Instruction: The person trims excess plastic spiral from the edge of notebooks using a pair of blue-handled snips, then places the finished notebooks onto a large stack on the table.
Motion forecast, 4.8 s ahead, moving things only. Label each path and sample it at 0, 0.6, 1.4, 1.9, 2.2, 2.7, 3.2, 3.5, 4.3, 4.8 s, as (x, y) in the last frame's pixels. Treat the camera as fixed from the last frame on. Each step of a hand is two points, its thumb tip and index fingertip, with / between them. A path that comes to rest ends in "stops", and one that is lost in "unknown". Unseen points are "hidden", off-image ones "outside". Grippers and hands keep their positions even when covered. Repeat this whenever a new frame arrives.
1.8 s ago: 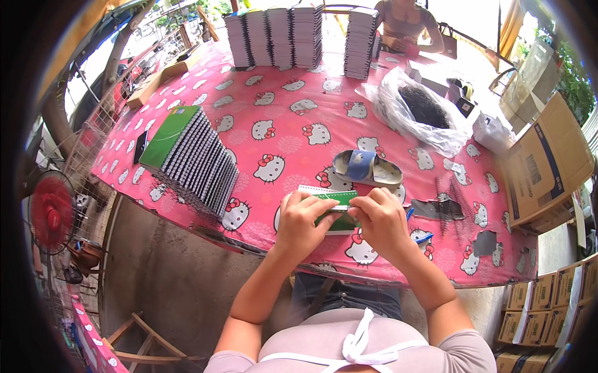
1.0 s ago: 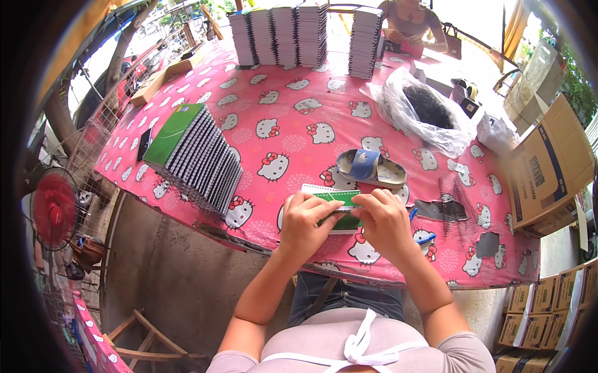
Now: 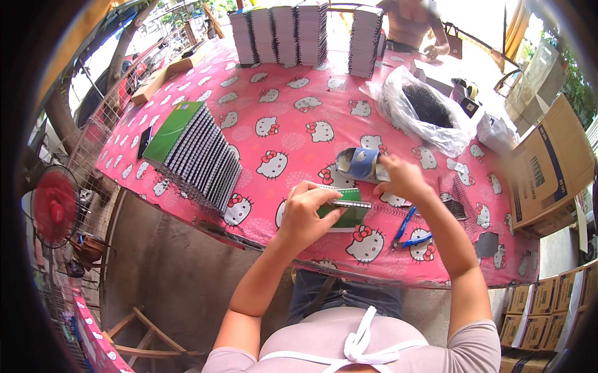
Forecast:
blue slide sandal: (366, 165) (359, 177) (395, 149) (395, 160) stops
blue-handled snips: (406, 235) (406, 235) (406, 235) (389, 232) (347, 233) (393, 224) stops
green notebook: (338, 209) (333, 210) (338, 206) (327, 201) (329, 200) (191, 133) (172, 131) stops
green notebook cover sheet: (346, 195) (346, 195) (346, 195) (346, 195) (346, 195) (346, 195) (325, 174) (317, 207) hidden hidden
black spiral coil: (372, 206) (357, 214) (340, 198) (344, 204) (343, 204) hidden hidden hidden hidden hidden
left hand: (338, 211)/(337, 197) (326, 207)/(322, 185) (314, 202)/(308, 186) (337, 232)/(330, 224) (333, 232)/(329, 226) (164, 135)/(158, 152) (141, 135)/(134, 137) (143, 131)/(138, 131) (323, 215)/(307, 184) (344, 208)/(341, 200)
right hand: (376, 182)/(385, 166) (374, 179)/(374, 165) (408, 165)/(411, 149) (393, 244)/(392, 221) (352, 249)/(356, 227) (396, 231)/(402, 211) (364, 179)/(354, 170) (346, 201)/(361, 178) (335, 214)/(344, 204) (442, 194)/(446, 185)

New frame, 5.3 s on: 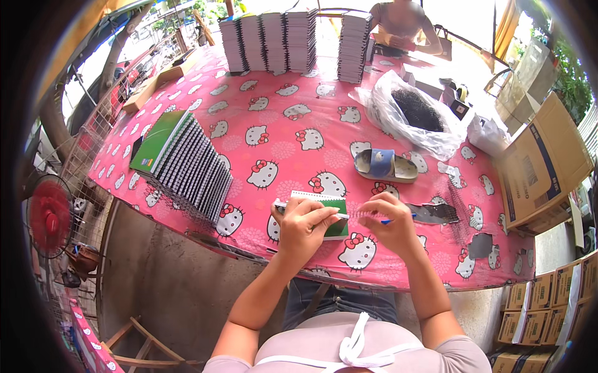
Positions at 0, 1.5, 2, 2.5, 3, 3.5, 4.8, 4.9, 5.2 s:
blue slide sandal: (386, 166) (384, 158) (400, 183) (337, 183) (378, 185) stops
blue-handled snips: (388, 221) (388, 221) (388, 221) (388, 221) (385, 233) (353, 254) hidden hidden (398, 236)
green notebook: (313, 214) (328, 220) (333, 222) (314, 222) (319, 210) (323, 215) (161, 141) stops
black spiral coil: (366, 214) (366, 223) (362, 217) (335, 218) (340, 217) (339, 219) hidden hidden hidden
left hand: (334, 217)/(333, 209) (340, 224)/(331, 212) (332, 215)/(324, 200) (302, 216)/(300, 202) (323, 244)/(326, 242) (334, 241)/(324, 233) (124, 156)/(144, 143) (126, 151)/(146, 144) (113, 232)/(116, 207)
right hand: (360, 218)/(360, 207) (396, 177)/(402, 161) (380, 201)/(377, 185) (358, 189)/(354, 173) (394, 245)/(397, 216) (354, 265)/(360, 241) (176, 118)/(188, 103) (179, 114)/(191, 99) (291, 177)/(307, 161)

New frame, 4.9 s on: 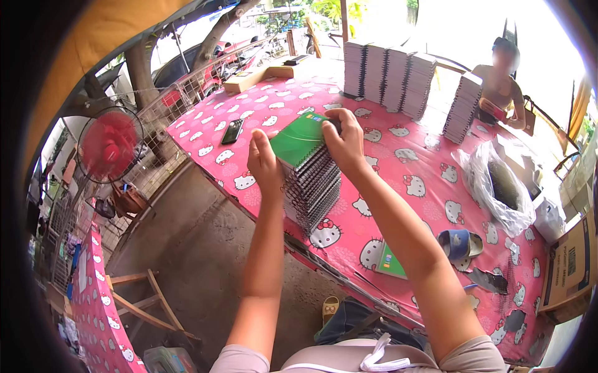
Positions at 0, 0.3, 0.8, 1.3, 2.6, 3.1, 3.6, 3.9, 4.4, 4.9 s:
blue slide sandal: (460, 246) (460, 246) (460, 246) (460, 246) (460, 246) (470, 240) (456, 247) (443, 230) (454, 242) (454, 242)
blue-handled snips: hidden (467, 292) (467, 292) (467, 292) (467, 292) (467, 292) (467, 292) (467, 292) (467, 292) (436, 292)
green notebook: (392, 261) (392, 261) (418, 259) (411, 254) (413, 256) (423, 259) (425, 260) (420, 257) (419, 247) (414, 254)
black spiral coil: hidden hidden hidden hidden (434, 264) (449, 267) (442, 264) (434, 255) (428, 245) (423, 258)
left hand: (252, 131)/(269, 132) (209, 202)/(218, 179) (380, 251)/(368, 224) (412, 261)/(414, 253) (421, 265)/(422, 256) (428, 262)/(428, 249) (424, 259)/(427, 238) (406, 245)/(408, 227) (412, 253)/(413, 242) (415, 275)/(413, 267)
right hand: (320, 121)/(332, 111) (404, 216)/(418, 207) (431, 258)/(445, 253) (439, 268)/(443, 259) (432, 269)/(438, 261) (461, 253)/(468, 239) (456, 250)/(459, 234) (448, 246)/(449, 229) (459, 282)/(469, 253) (429, 305)/(440, 283)

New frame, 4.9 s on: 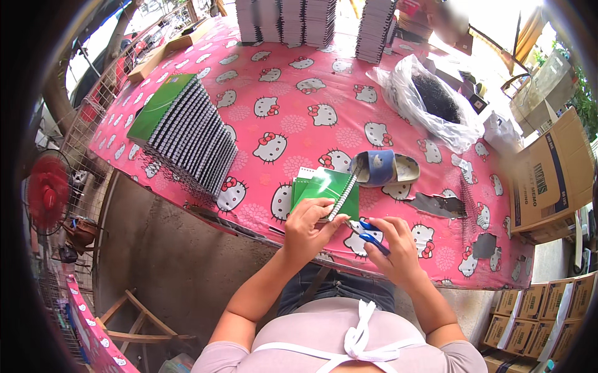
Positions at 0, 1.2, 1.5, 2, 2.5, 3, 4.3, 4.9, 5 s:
blue slide sandal: (385, 169) (385, 169) (385, 169) (385, 169) (385, 169) (385, 169) (388, 157) (366, 172) (388, 166)
blue-handled snips: (368, 234) (399, 226) stops
green notebook: (329, 193) (164, 105) (158, 105) stops
green notebook: (306, 196) (334, 199) (333, 196) (328, 191) (330, 194) (329, 194) (337, 202) (338, 202) (334, 195)
black spiral coil: (343, 196) (173, 107) hidden hidden hidden hidden hidden hidden hidden
black spiral coil: hidden hidden hidden (460, 189) (378, 202) (368, 200) (371, 206) (356, 203) (350, 197)
left hand: (339, 216)/(332, 209) (128, 114)/(127, 111) (281, 180)/(267, 139) (347, 201)/(349, 187) (350, 202)/(351, 192) (349, 202)/(346, 191) (350, 204)/(344, 190) (331, 196)/(326, 176) (320, 192)/(314, 173)
right hand: (367, 248)/(375, 221) (348, 196)/(369, 183) (344, 199)/(364, 191) (458, 199)/(464, 200) (373, 204)/(373, 190) (363, 202)/(368, 194) (400, 175)/(408, 151) (383, 179)/(383, 153) (377, 181)/(374, 154)

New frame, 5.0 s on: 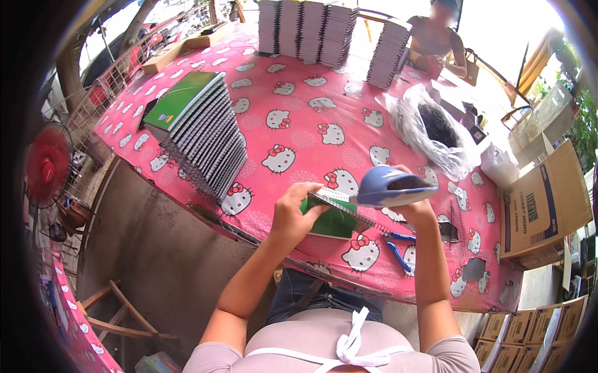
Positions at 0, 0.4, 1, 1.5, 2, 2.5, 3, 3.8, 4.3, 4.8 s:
blue slide sandal: (392, 187) (380, 179) (398, 196) stops
blue-handled snips: (396, 245) (396, 245) (368, 253) (372, 253) (398, 249) stops
green notebook: (338, 211) (341, 213) (335, 211) (339, 206) (180, 91) (186, 95) stops
green notebook: (327, 224) (327, 224) (327, 224) (327, 224) (327, 224) (327, 224) (330, 211) (315, 207) stops
black spiral coil: hidden hidden hidden hidden hidden hidden hidden (463, 206) (372, 217) (369, 214)
left hand: (325, 207)/(322, 188) (316, 205)/(316, 189) (338, 237)/(337, 231) (331, 226)/(329, 220) (116, 120)/(129, 103) (92, 211)/(94, 173) (313, 215)/(305, 192) (345, 213)/(344, 205) (348, 215)/(344, 205) (351, 216)/(345, 207)
right hand: (379, 202)/(379, 176) (397, 189)/(396, 168) (364, 262)/(372, 241) (369, 259)/(370, 245) (211, 75)/(222, 60) (326, 201)/(326, 172) (341, 215)/(355, 201) (455, 213)/(461, 211) (376, 223)/(375, 209) (371, 215)/(367, 207)

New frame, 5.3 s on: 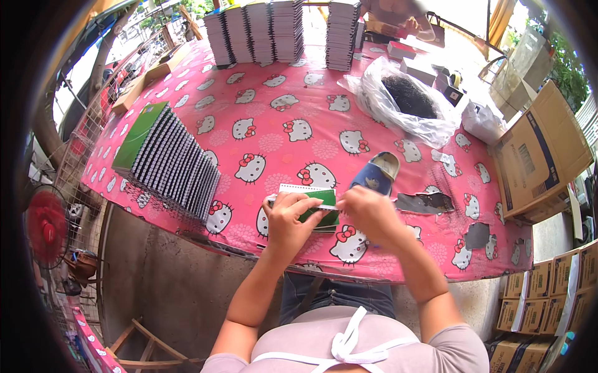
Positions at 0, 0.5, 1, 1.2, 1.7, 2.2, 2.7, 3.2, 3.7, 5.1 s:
blue slide sandal: (375, 177) (368, 151) (369, 173) (351, 169) (336, 155) (346, 166) stops
blue-handled snips: (376, 237) (376, 237) (376, 237) (376, 237) (376, 237) (367, 233) (319, 247) (351, 236) (380, 225) (380, 225)
green notebook: (306, 207) (311, 206) (322, 207) (314, 209) (315, 206) (305, 205) (306, 207) (135, 132) stops
green notebook: (322, 213) (322, 213) (322, 213) (322, 213) (322, 213) (322, 213) (322, 213) (322, 213) (325, 201) (310, 208)
black spiral coil: (342, 208) (356, 208) (354, 201) (338, 197) (318, 193) (320, 205) (318, 208) (151, 131) hidden hidden
left hand: (320, 213)/(316, 202) (327, 208)/(317, 196) (320, 198)/(317, 175) (297, 191)/(294, 173) (289, 196)/(287, 182) (315, 230)/(311, 224) (305, 228)/(304, 222) (104, 139)/(101, 148) (140, 192)/(108, 180) (326, 214)/(325, 205)
right hand: (352, 201)/(352, 193) (375, 175)/(374, 154) (362, 182)/(353, 161) (354, 178)/(347, 163) (356, 172)/(353, 144) (370, 249)/(374, 224) (338, 245)/(331, 246) (352, 217)/(366, 201) (339, 205)/(352, 190) (443, 183)/(447, 176)

